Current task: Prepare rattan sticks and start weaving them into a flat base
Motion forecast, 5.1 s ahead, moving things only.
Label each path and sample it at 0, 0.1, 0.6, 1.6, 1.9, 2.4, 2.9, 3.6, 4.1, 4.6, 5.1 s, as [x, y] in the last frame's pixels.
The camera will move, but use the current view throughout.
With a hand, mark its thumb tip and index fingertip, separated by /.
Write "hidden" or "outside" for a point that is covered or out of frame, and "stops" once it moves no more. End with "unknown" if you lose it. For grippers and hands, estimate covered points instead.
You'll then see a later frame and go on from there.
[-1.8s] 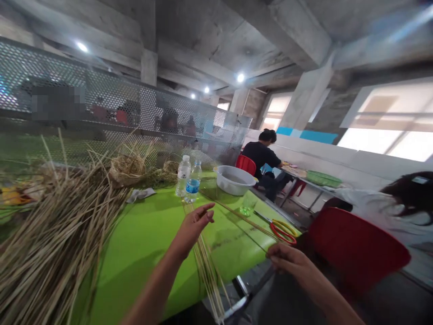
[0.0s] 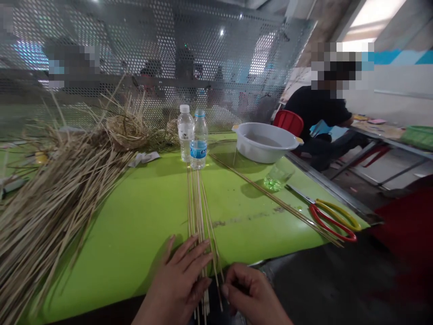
single thin rattan stick: [215, 246] [215, 245] [248, 253] [292, 265] [287, 267] [270, 264] stops
left hand: [205, 275]/[215, 255] [208, 276]/[214, 252] [212, 271]/[230, 266] [206, 264]/[219, 252] [207, 264]/[222, 253] [182, 266]/[190, 261] [195, 292]/[208, 286] [191, 297]/[206, 286] [187, 297]/[206, 275] [199, 318]/[205, 280] [199, 322]/[208, 284]
right hand: [221, 286]/[230, 296] [219, 285]/[230, 296] [225, 285]/[230, 293] [311, 272]/[312, 282] [288, 270]/[288, 281] [270, 263]/[268, 271] [271, 262]/[270, 270] stops

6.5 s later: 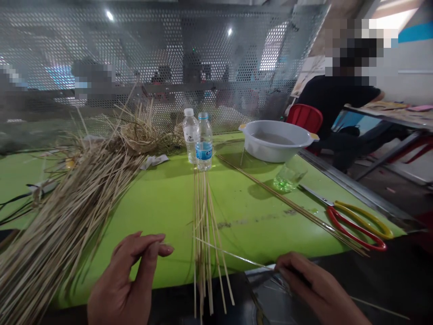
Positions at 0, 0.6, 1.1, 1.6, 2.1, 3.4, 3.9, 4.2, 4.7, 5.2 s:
single thin rattan stick: [284, 270] [276, 267] [252, 255] [241, 245] [229, 240] [227, 243] [221, 250] [221, 251] [222, 253] [215, 246]
left hand: [154, 245]/[161, 245] [197, 278]/[209, 279] [211, 321]/[205, 266] [183, 253]/[193, 251] [186, 247]/[195, 249] [181, 245]/[190, 246] [183, 259]/[191, 257] [199, 295]/[210, 280] [186, 272]/[195, 268] [137, 222]/[145, 219]
right hand: [280, 268]/[281, 281] [272, 267]/[268, 271] [248, 256]/[244, 261] [241, 248]/[234, 248] [206, 247]/[198, 247] [209, 252]/[206, 255] [211, 249]/[210, 255] [210, 248]/[210, 253] [209, 248]/[208, 252] [213, 254]/[208, 258]

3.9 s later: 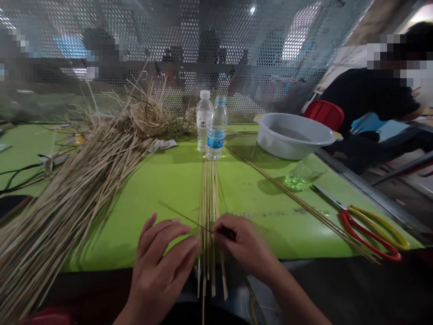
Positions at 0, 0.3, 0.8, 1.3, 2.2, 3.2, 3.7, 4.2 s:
single thin rattan stick: [227, 238] [227, 239] [228, 241] [223, 233] [222, 236] [222, 237] [224, 241] [218, 233]
left hand: [189, 242]/[200, 241] [203, 276]/[216, 265] [193, 255]/[202, 252] [147, 200]/[154, 199] [209, 269]/[214, 257] [203, 315]/[212, 277] [186, 260]/[197, 255] [160, 196]/[169, 197]
right hand: [217, 236]/[215, 241] [216, 235]/[215, 240] [215, 234]/[214, 238] [217, 241]/[213, 244] [217, 235]/[203, 220] [218, 234]/[208, 229] [217, 235]/[206, 225] [217, 235]/[205, 225]

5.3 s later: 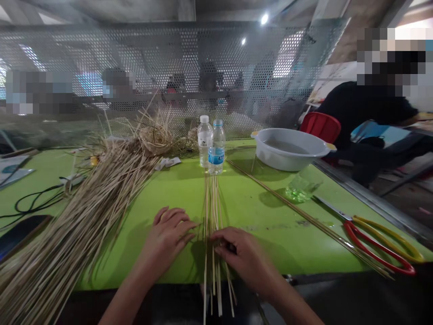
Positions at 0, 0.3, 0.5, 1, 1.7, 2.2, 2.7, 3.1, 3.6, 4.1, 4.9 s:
single thin rattan stick: [223, 246] [222, 246] [221, 249] [222, 252] [223, 249] [222, 254] [222, 251] [219, 250] [219, 251] [224, 245] [236, 264]
left hand: [191, 233]/[197, 226] [189, 229]/[192, 231] [188, 227]/[191, 229] [186, 227]/[188, 229] [184, 227]/[188, 227] [180, 238]/[184, 224] [194, 269]/[201, 270] [157, 219]/[160, 217] [167, 230]/[176, 219] [184, 238]/[188, 241] [180, 242]/[180, 246]
right hand: [220, 249]/[209, 242] [220, 252]/[204, 238] [221, 252]/[202, 242] [220, 252]/[204, 248] [212, 247]/[207, 246] [213, 244]/[209, 246] [212, 243]/[209, 244] [216, 245]/[210, 247] [214, 247]/[209, 249] [212, 243]/[209, 245] [279, 280]/[272, 281]

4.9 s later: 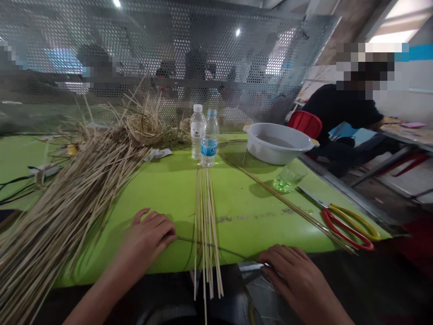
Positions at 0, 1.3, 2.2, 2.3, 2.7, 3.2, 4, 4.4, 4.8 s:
single thin rattan stick: [227, 251] [219, 223] [214, 220] stops
left hand: [171, 233]/[172, 237] [165, 219]/[167, 224] [194, 223]/[205, 215] [195, 223]/[204, 216] [196, 224]/[205, 218] [200, 225]/[211, 218] [200, 226]/[211, 219] [200, 227]/[210, 219] [203, 222]/[210, 216]
right hand: [266, 263]/[259, 264] [239, 222]/[236, 227] [221, 213]/[213, 211] [222, 213]/[213, 210] [221, 212]/[210, 208] [227, 239]/[223, 242] [229, 264]/[219, 272] [226, 262]/[219, 272] [227, 261]/[217, 270]

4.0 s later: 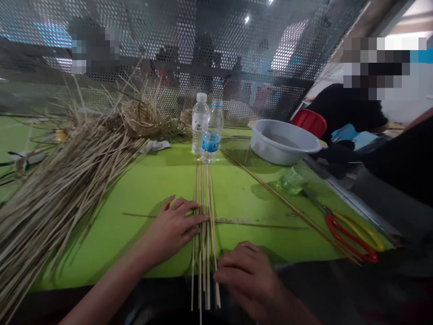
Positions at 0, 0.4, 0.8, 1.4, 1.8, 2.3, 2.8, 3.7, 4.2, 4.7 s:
right hand: [229, 274]/[217, 283] [225, 272]/[217, 284] [227, 271]/[215, 282] [225, 270]/[212, 279] [219, 271]/[209, 279] [224, 268]/[208, 274] [229, 269]/[210, 271] [232, 247]/[213, 242] [234, 244]/[215, 238] [229, 245]/[213, 244]

